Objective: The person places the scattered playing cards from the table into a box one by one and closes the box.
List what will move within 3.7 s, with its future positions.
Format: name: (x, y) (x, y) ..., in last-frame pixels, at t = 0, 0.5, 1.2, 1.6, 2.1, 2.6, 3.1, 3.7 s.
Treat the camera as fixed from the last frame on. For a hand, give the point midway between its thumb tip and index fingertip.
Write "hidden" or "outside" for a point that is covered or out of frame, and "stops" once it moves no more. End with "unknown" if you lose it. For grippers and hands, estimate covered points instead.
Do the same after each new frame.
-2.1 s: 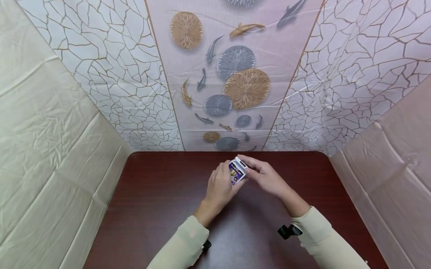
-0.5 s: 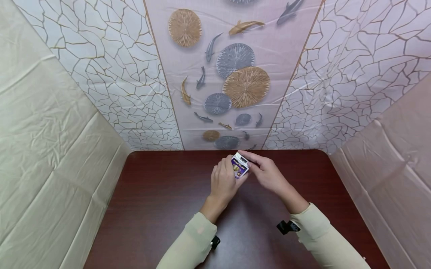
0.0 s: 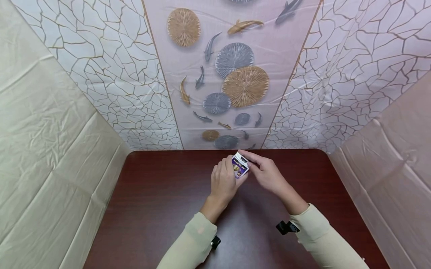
purple and white playing card box: (238, 169) (239, 169) (239, 170) (238, 169) (237, 169) (239, 170) (235, 175) (230, 182)
left hand: (243, 163) (244, 164) (243, 164) (242, 164) (242, 165) (244, 166) (239, 171) (235, 180)
right hand: (247, 157) (247, 158) (247, 159) (246, 161) (244, 163) (246, 163) (243, 167) (256, 169)

